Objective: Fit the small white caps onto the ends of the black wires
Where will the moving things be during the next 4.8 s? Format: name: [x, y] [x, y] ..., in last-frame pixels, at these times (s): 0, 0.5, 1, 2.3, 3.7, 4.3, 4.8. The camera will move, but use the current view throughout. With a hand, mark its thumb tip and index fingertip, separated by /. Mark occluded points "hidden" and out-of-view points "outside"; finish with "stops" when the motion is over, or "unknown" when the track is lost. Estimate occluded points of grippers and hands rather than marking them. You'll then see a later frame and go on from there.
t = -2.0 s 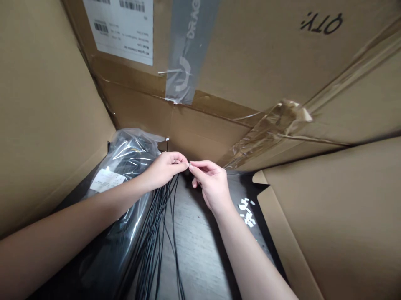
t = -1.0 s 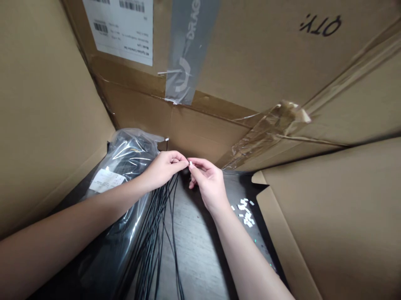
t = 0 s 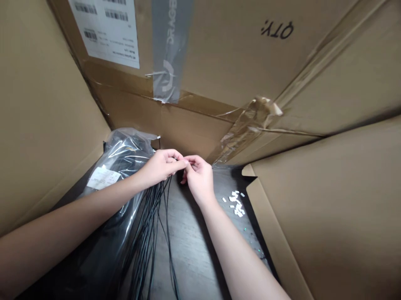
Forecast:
thin black wire: [167, 231] outside outside outside hidden hidden hidden
small white cap: [187, 163] [178, 160] [171, 159] [171, 166] hidden hidden hidden
left hand: [190, 162]/[183, 167] [183, 193]/[181, 205] [102, 201]/[114, 191] outside outside outside unknown
right hand: [182, 159]/[182, 161] [179, 161]/[175, 163] [173, 164]/[168, 157] [174, 169]/[173, 170] [132, 199]/[137, 181] outside/[8, 297] outside

